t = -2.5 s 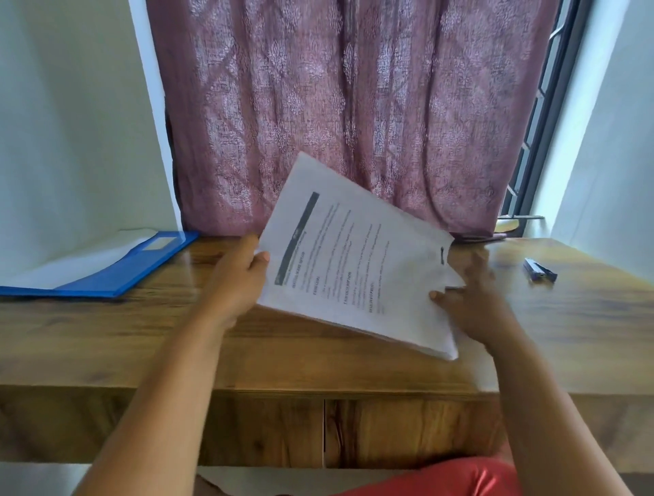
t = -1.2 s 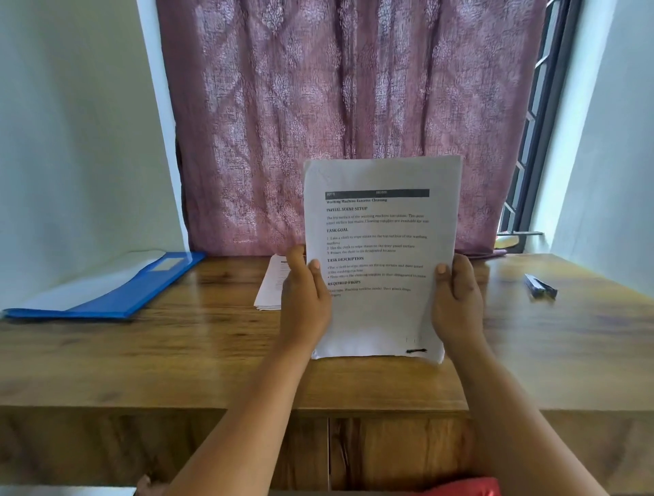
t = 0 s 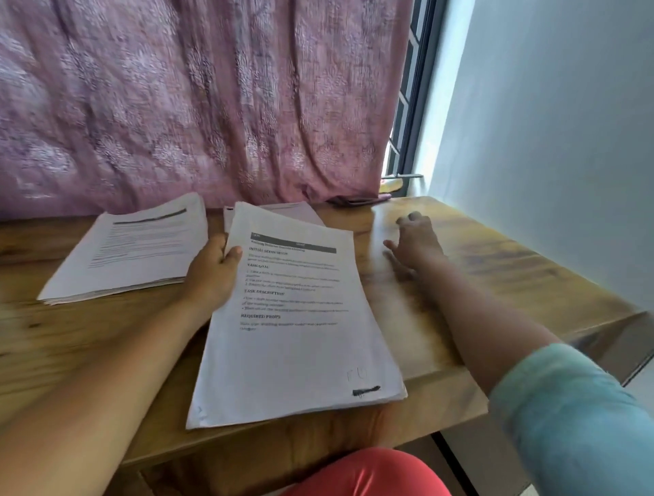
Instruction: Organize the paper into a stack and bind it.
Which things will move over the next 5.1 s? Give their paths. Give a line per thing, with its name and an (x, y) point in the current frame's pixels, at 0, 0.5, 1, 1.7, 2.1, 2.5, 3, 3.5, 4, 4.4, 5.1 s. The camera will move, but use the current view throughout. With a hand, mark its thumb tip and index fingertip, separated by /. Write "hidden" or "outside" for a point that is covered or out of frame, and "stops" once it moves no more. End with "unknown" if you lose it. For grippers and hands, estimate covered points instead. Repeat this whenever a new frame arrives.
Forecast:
paper stack with black scribble in corner: (296, 307) (298, 306) (247, 323) (243, 325) (242, 327) (233, 329) (246, 329) (250, 332) (239, 334) (210, 328) (142, 361)
blue and silver stapler: hidden (393, 237) (309, 182) (206, 190) (187, 206) (176, 204) (176, 217) (253, 190) (356, 297) (356, 301) (357, 308)
left hand: (238, 245)/(240, 245) (240, 246)/(245, 241) (172, 259)/(185, 256) (163, 261)/(174, 257) (162, 260)/(173, 256) (181, 237)/(173, 237) (204, 242)/(192, 240) (184, 253)/(183, 247) (176, 262)/(172, 251) (128, 255)/(131, 249) (239, 371)/(210, 315)
right hand: (385, 242)/(400, 226) (392, 246)/(408, 227) (299, 193)/(298, 180) (217, 208)/(212, 183) (204, 223)/(196, 204) (195, 228)/(186, 210) (192, 239)/(185, 220) (256, 191)/(252, 187) (339, 289)/(353, 303) (264, 314)/(288, 304) (255, 280)/(260, 295)

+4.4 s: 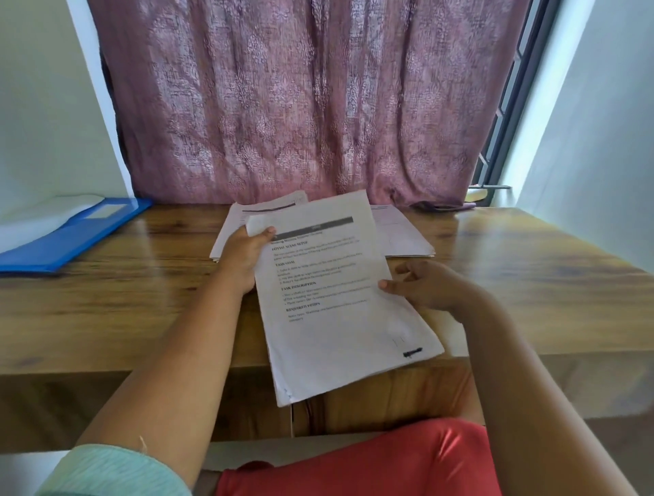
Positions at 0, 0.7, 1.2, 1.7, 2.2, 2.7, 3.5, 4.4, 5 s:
paper stack with black scribble in corner: (329, 291) (295, 302) (294, 305) (294, 304) (295, 304) (294, 303) stops
left hand: (277, 230)/(278, 226) (372, 314)/(340, 277) (325, 295)/(316, 253) (341, 306)/(329, 301) (361, 313)/(333, 298) (331, 303)/(330, 286) (331, 300)/(323, 276) (324, 298)/(326, 245) (348, 308)/(337, 305)
right hand: (376, 285)/(390, 282) (376, 255)/(376, 268) (378, 292)/(383, 286) (360, 257)/(349, 265) (388, 278)/(391, 287) (366, 276)/(352, 271) (370, 262)/(369, 272) (375, 304)/(384, 294) (347, 257)/(352, 253)

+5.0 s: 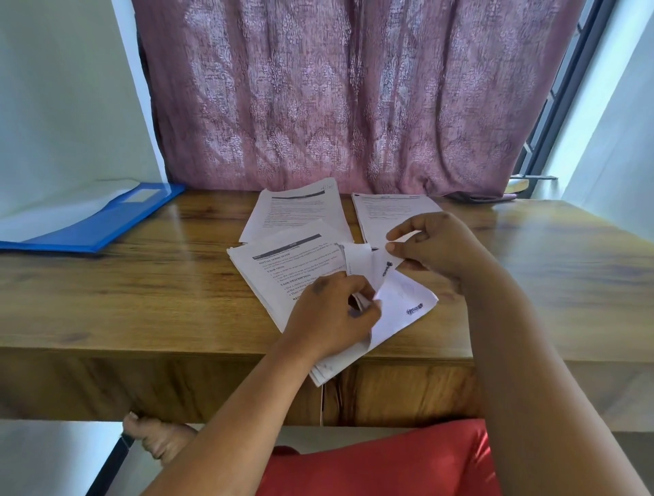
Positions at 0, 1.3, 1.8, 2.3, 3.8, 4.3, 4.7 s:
paper stack with black scribble in corner: (323, 292) (321, 294) (326, 293) (332, 258) (252, 211) (182, 222) (190, 213)
left hand: (385, 300)/(373, 297) (376, 283)/(356, 292) (302, 272)/(273, 258) (286, 271)/(266, 266) (196, 261)/(193, 249) (128, 229)/(120, 223) (140, 228)/(125, 212)
right hand: (384, 247)/(389, 244) (402, 251)/(417, 269) (403, 285)/(406, 288) (411, 287)/(395, 270) (303, 262)/(303, 244) (206, 232)/(220, 218) (194, 233)/(208, 226)

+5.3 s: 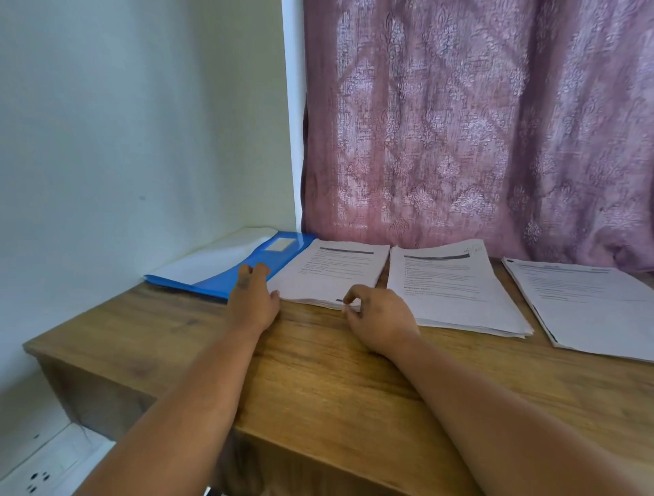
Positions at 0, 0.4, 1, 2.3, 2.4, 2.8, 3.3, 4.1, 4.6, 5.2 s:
paper stack with handwritten top corners: (450, 287) (450, 287) (437, 288) (507, 262) (492, 282) (464, 371) (454, 392) (455, 413) (455, 410) (452, 407)
left hand: (278, 288)/(268, 266) (386, 284)/(377, 262) (402, 291)/(392, 284) (460, 313)/(446, 282) (452, 329)/(440, 296) (422, 386)/(404, 357) (441, 373)/(436, 322) (477, 349)/(481, 347) (479, 349)/(469, 291) (482, 351)/(469, 263)
right hand: (344, 303)/(345, 299) (476, 302)/(497, 294) (489, 312)/(499, 305) (642, 340)/(642, 336) (615, 364)/(620, 355) (590, 437)/(582, 386) (568, 432)/(530, 405) (501, 309)/(504, 302) (499, 309)/(505, 301) (503, 302)/(496, 303)

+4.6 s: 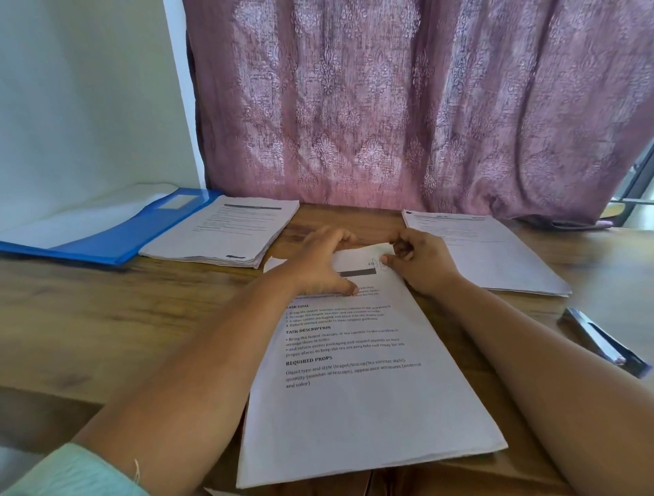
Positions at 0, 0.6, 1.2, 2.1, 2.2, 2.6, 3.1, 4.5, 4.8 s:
left hand: (359, 291)/(356, 238) (361, 292)/(354, 210) (359, 290)/(358, 266) (355, 282)/(354, 261) (353, 282)/(355, 269) (352, 283)/(348, 274) (352, 284)/(346, 271) (342, 279)/(349, 273) (355, 285)/(345, 259)
right hand: (382, 254)/(388, 246) (382, 246)/(379, 247) (380, 262)/(389, 242) (383, 268)/(395, 254) (383, 265)/(395, 256) (387, 257)/(399, 254) (406, 257)/(400, 245) (386, 270)/(394, 257) (390, 262)/(393, 262)

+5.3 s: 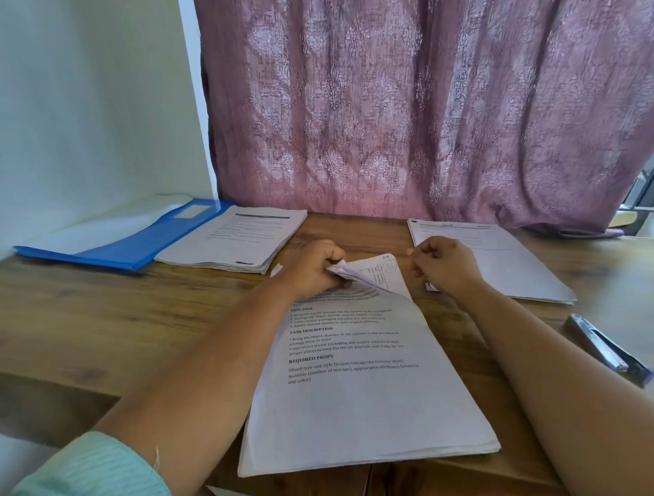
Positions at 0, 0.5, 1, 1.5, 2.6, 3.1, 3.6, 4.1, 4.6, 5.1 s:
left hand: (352, 287)/(348, 278) (355, 288)/(351, 275) (354, 285)/(351, 271) (354, 286)/(352, 270) (340, 289)/(345, 282) (342, 284)/(344, 279) (345, 288)/(345, 280) (347, 283)/(346, 244) (339, 288)/(341, 279) (348, 285)/(344, 252)
right hand: (409, 247)/(412, 259) (390, 272)/(397, 266) (393, 261)/(394, 267) (386, 274)/(386, 253) (387, 261)/(399, 259) (382, 274)/(395, 261) (395, 252)/(399, 263) (377, 297)/(373, 289) (381, 284)/(397, 271) (385, 260)/(375, 279)

